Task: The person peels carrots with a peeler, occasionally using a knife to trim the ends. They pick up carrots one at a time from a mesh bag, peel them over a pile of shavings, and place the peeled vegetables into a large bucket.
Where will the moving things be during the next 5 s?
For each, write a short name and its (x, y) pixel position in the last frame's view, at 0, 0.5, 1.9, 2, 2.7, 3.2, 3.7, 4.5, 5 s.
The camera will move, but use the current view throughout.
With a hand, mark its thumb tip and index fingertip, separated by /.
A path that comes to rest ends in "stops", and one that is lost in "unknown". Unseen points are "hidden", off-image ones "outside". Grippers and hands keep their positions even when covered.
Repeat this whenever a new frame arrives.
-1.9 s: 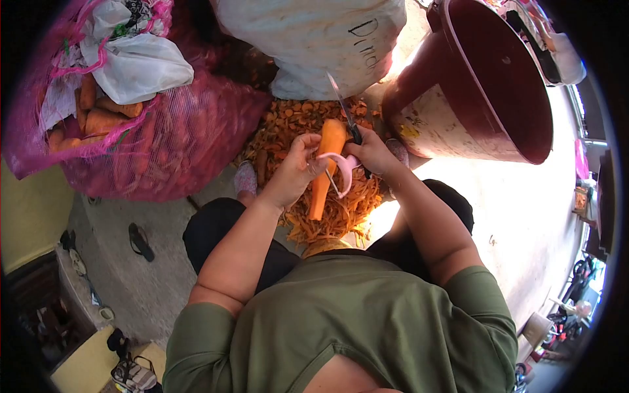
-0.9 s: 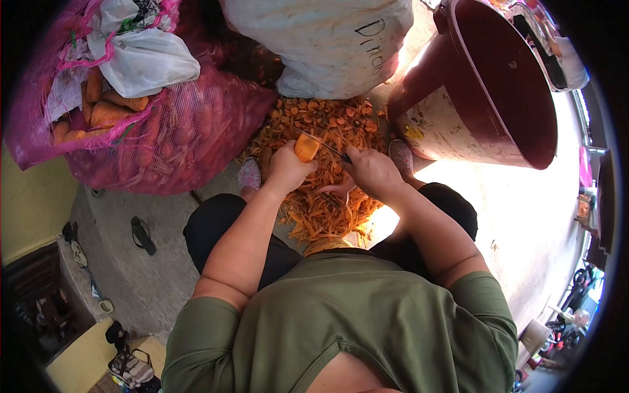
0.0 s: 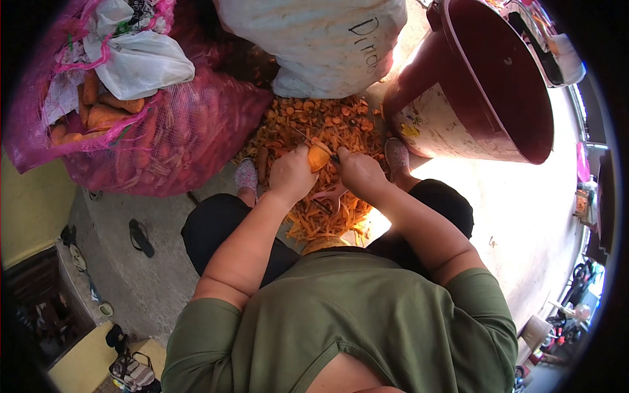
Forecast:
large peeled carrot: (317, 158) (314, 165) (311, 181) (312, 177) (314, 177) (317, 169) (307, 175) (307, 194) (310, 190)
black-handled knife: (322, 149) (345, 123) (388, 90) (369, 94) (361, 107) (368, 93) (372, 85) (300, 140) (361, 93)
pink Y-shaped peeler: (332, 196) (340, 171) (365, 127) (354, 144) (344, 148) (353, 139) (353, 135) (316, 198) (353, 144)
left hand: (311, 174)/(306, 158) (326, 165)/(321, 146) (316, 189)/(322, 157) (320, 188)/(323, 156) (317, 192)/(324, 162) (316, 164)/(321, 148) (306, 147)/(315, 142) (313, 158)/(324, 161) (305, 148)/(325, 152)
right hand: (340, 170)/(346, 159) (353, 146)/(362, 142) (381, 108)/(389, 110) (370, 116)/(377, 114) (357, 126)/(365, 123) (368, 118)/(377, 118) (369, 113)/(377, 112) (323, 166)/(328, 155) (366, 120)/(370, 118)

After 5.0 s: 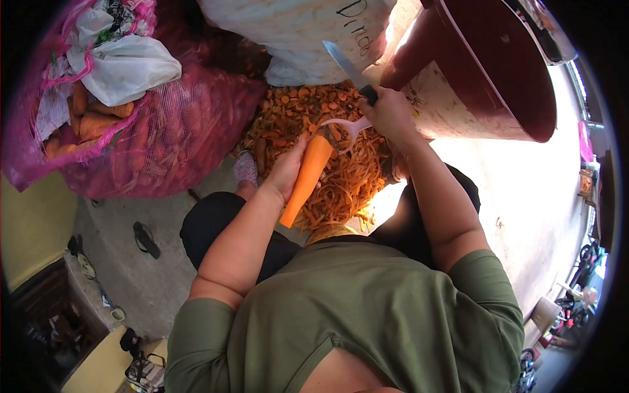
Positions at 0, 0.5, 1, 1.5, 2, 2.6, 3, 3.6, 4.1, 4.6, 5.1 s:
smaller carrot: (259, 153) (259, 153) (259, 153) (259, 153) (268, 143) (300, 129) (319, 172) (315, 164) (311, 166) (312, 169) (314, 171)
black-handled knife: (354, 76) (387, 72) (355, 93) (354, 110) (356, 106) (346, 84) (382, 81) (373, 56) (312, 100) (301, 115) (302, 115)
pink Y-shaped peeler: (349, 129) (377, 118) (365, 146) (364, 155) (364, 146) (345, 145) (359, 113) (354, 108) (324, 168) (320, 177) (322, 176)
left hand: (299, 136)/(321, 138) (323, 131)/(333, 143) (358, 6)/(387, 25) (259, 145)/(253, 146) (277, 142)/(262, 143) (292, 133)/(305, 132) (306, 164)/(324, 170) (307, 151)/(323, 156) (304, 151)/(322, 156) (305, 150)/(324, 156) (309, 151)/(327, 160)
right hand: (361, 102)/(366, 100) (397, 99)/(402, 100) (380, 122)/(387, 117) (373, 130)/(382, 129) (372, 124)/(381, 124) (355, 117)/(361, 115) (376, 88)/(386, 90) (370, 87)/(379, 88) (330, 138)/(332, 128) (325, 140)/(329, 132) (330, 136)/(332, 125)

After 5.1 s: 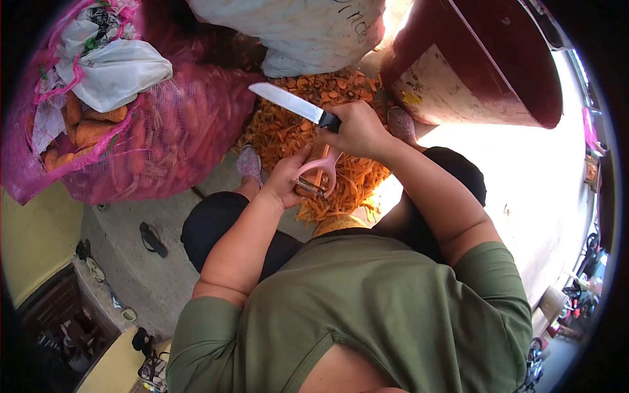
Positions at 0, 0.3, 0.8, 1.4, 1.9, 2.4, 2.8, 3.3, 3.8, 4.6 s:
black-handled knife: (298, 106) (353, 48) (298, 106) (362, 73) (367, 52) (371, 50) (350, 74) (338, 67) (348, 71) (369, 50)
pink Y-shaped peeler: (322, 168) (345, 111) (319, 168) (345, 110) (356, 99) (359, 98) (341, 120) (341, 123) (342, 119) (357, 100)
right hand: (329, 126)/(330, 114) (359, 84)/(366, 86) (324, 132)/(328, 122) (357, 86)/(367, 87) (365, 81)/(375, 80) (367, 81)/(376, 77) (351, 94)/(358, 90) (347, 98)/(355, 91) (352, 94)/(358, 87) (371, 78)/(381, 81)

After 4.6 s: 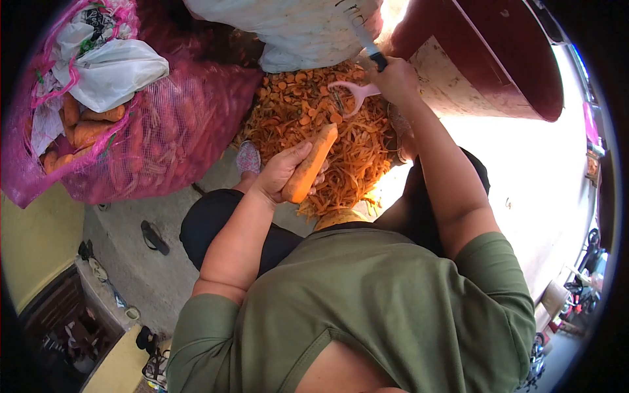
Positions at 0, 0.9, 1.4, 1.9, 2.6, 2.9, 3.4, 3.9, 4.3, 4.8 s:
smaller carrot: (311, 164) (313, 162) (313, 167) (313, 163) (309, 162) (310, 165) (310, 171) (293, 150) (302, 144) (320, 144)
black-handled knife: (367, 42) (299, 93) (305, 87) (304, 84) (349, 63) (356, 44) (333, 65) (312, 129) (317, 126) (323, 123)
pink Y-shaped peeler: (356, 93) (323, 158) (326, 149) (323, 147) (338, 110) (347, 99) (340, 124) (340, 170) (346, 174) (357, 174)
left hand: (305, 139)/(327, 146) (308, 139)/(326, 148) (310, 141)/(327, 151) (308, 140)/(326, 144) (304, 137)/(320, 143) (307, 138)/(328, 149) (327, 158)/(327, 146) (305, 136)/(298, 133) (311, 140)/(298, 133) (330, 141)/(326, 134)
right hand: (370, 71)/(380, 73) (325, 121)/(331, 113) (327, 111)/(335, 107) (326, 117)/(331, 110) (351, 84)/(358, 83) (357, 76)/(364, 73) (350, 92)/(360, 90) (337, 149)/(348, 140) (346, 159)/(352, 142) (342, 148)/(350, 138)

